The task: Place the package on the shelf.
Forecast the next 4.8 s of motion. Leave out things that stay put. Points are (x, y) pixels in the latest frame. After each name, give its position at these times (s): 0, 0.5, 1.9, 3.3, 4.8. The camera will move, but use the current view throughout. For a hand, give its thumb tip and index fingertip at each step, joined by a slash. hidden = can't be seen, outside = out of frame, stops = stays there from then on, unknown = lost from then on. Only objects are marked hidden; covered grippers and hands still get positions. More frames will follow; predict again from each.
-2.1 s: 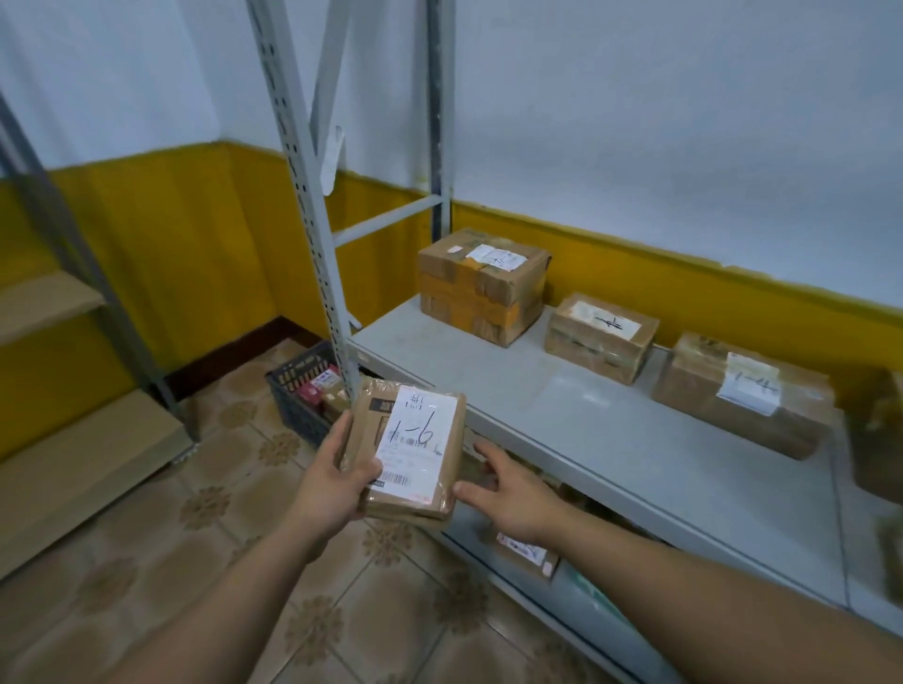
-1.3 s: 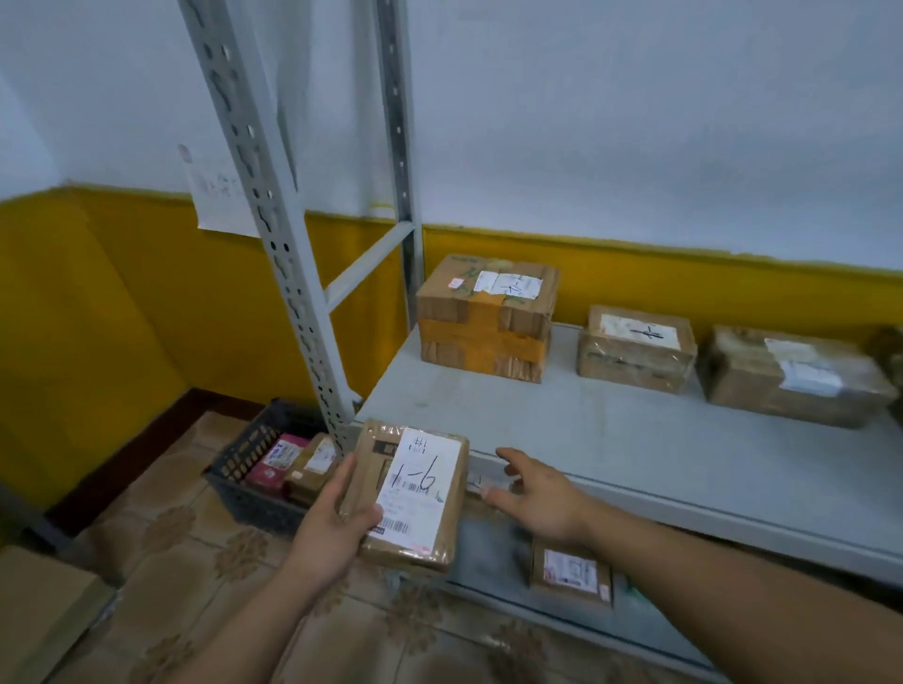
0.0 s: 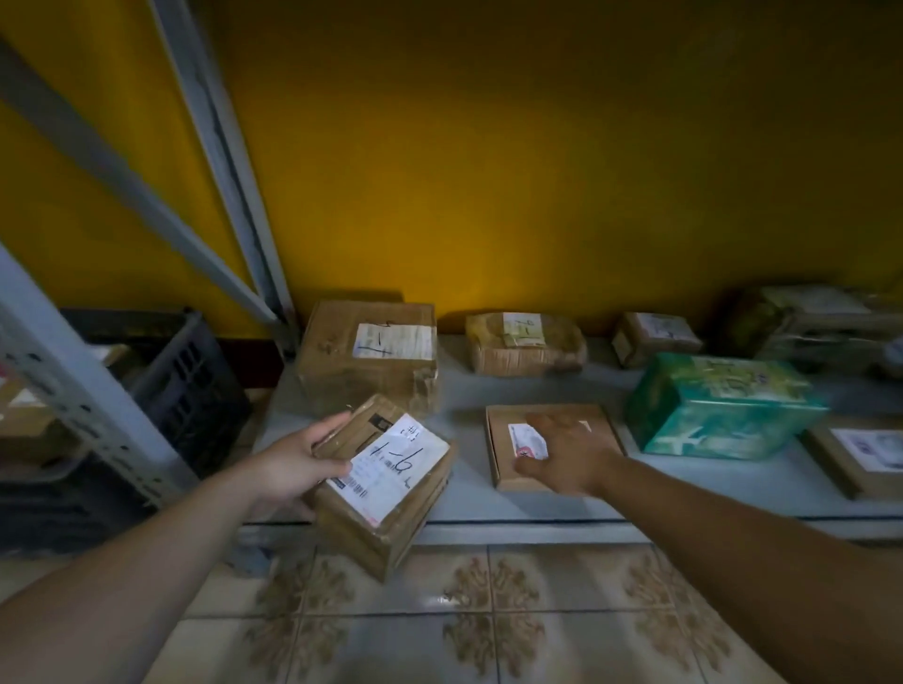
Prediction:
small brown parcel labeled 1-6: (382, 479) (386, 456) (336, 438) stops
left hand: (349, 468)/(352, 412) (423, 484)/(389, 421) unknown

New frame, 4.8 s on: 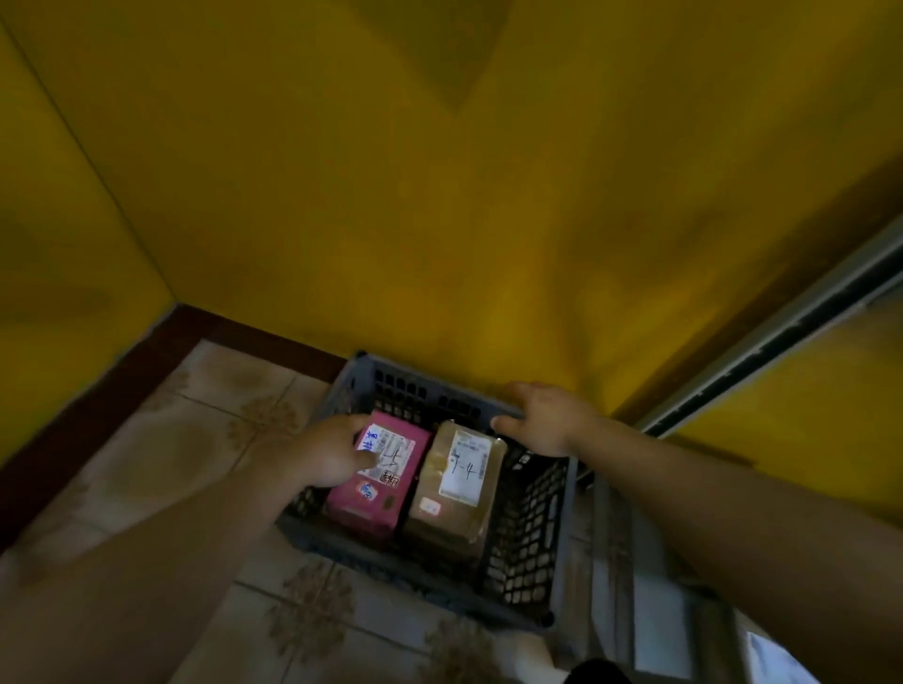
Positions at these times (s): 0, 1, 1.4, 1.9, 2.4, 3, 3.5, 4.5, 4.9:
pink box: (378, 470) (378, 470) (379, 466) (390, 461) (391, 438) (361, 129) hidden hidden hidden
taped brown parcel labeled 1-4: (457, 482) (451, 454) (450, 462) (455, 471) (470, 455) (784, 204) hidden hidden hidden
left hand: (381, 454)/(374, 418) (420, 470)/(428, 444) (388, 451)/(377, 428) (384, 471)/(371, 435) (379, 444)/(372, 409) (217, 112)/outside unknown
right hand: (487, 416)/(504, 385) (470, 439)/(490, 415) (461, 451)/(492, 413) (468, 461)/(498, 428) (487, 446)/(514, 411) (850, 191)/outside unknown

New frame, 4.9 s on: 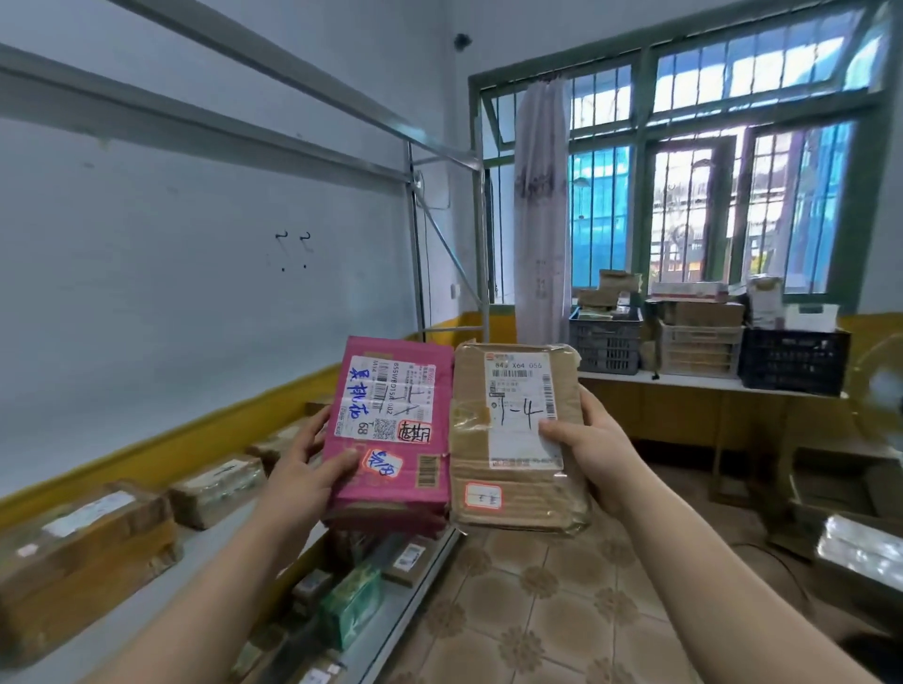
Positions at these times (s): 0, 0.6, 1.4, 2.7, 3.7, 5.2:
pink box: (391, 430) (408, 405) (433, 372) (449, 352) (447, 365) (428, 361)
taped brown parcel labeled 1-4: (518, 434) (491, 405) (485, 369) (487, 351) (475, 366) (469, 362)
left hand: (362, 448)/(333, 405) (390, 418)/(366, 391) (424, 376)/(407, 367) (444, 352)/(432, 349) (451, 365)/(438, 362) (452, 357)/(440, 358)
right hand: (538, 428)/(554, 387) (504, 397)/(515, 371) (491, 360)/(498, 349) (490, 343)/(495, 339) (476, 359)/(476, 357) (469, 359)/(467, 349)

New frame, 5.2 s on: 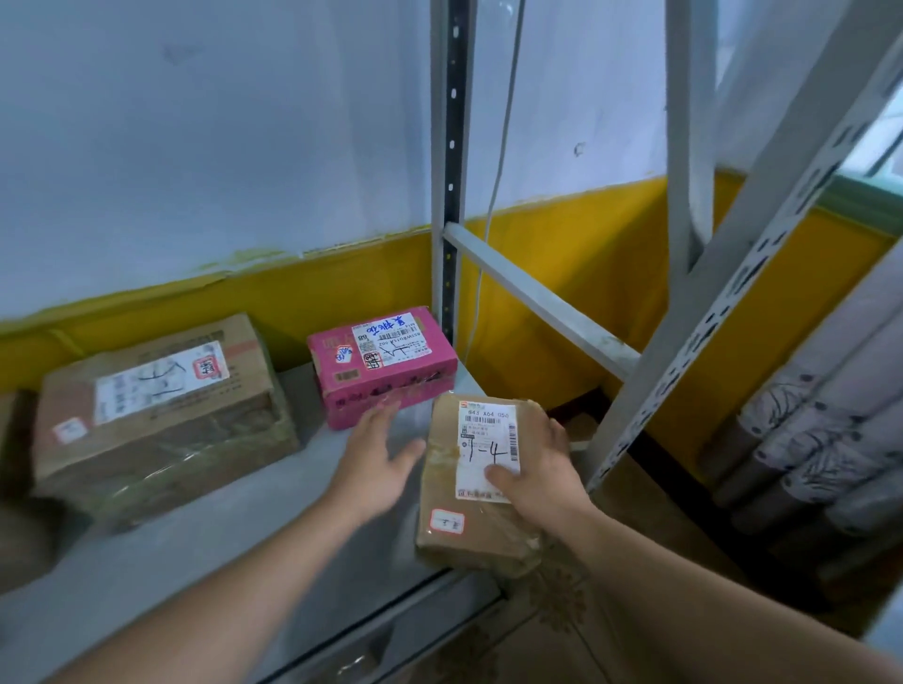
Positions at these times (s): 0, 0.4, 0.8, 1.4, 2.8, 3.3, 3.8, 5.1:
taped brown parcel labeled 1-4: (483, 477) (465, 510) (201, 670) outside hidden hidden hidden hidden
left hand: (420, 431)/(395, 396) (435, 538)/(413, 492) outside/(123, 635) outside unknown
right hand: (489, 465)/(522, 403) (485, 513)/(495, 427) (281, 592)/(314, 459) outside/(111, 607) unknown

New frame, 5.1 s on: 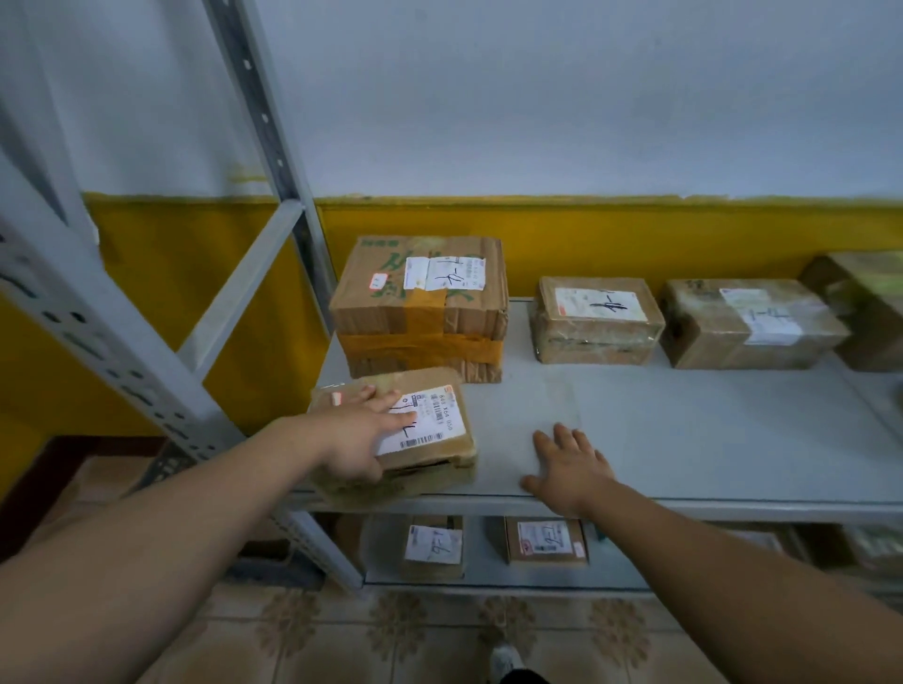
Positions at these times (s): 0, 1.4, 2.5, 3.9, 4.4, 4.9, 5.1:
long brown box labeled 1-5: (271, 499) (271, 499) (271, 499) (271, 499) (271, 503) (258, 495) (236, 482)
left hand: (382, 469)/(419, 404) (102, 481)/(138, 363) outside (219, 497)/(224, 478) (242, 505)/(242, 484) (239, 492)/(243, 483) (216, 486)/(216, 464)
right hand: (520, 474)/(539, 426) (184, 357)/(242, 257) outside (266, 462)/(285, 443) (277, 484)/(301, 467) (268, 476)/(291, 464) (245, 465)/(277, 448)

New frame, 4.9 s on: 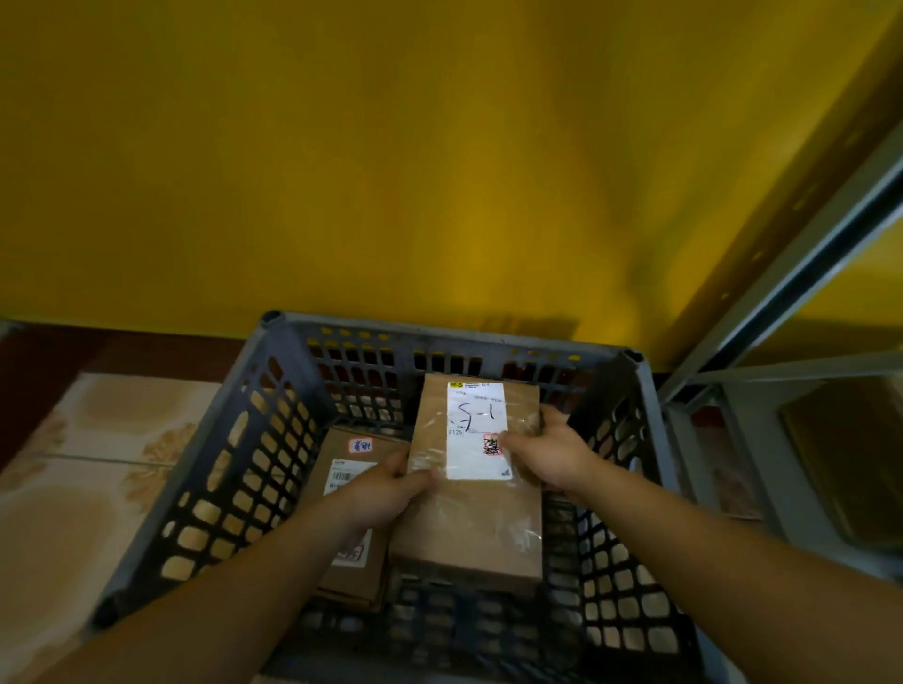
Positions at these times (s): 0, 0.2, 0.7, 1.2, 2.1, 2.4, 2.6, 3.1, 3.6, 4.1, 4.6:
long brown box labeled 1-5: (471, 479) (473, 445) hidden hidden hidden hidden hidden hidden hidden hidden hidden
left hand: (441, 470)/(434, 450) (432, 458)/(406, 398) unknown
right hand: (498, 437)/(526, 414) (506, 404)/(558, 366) unknown

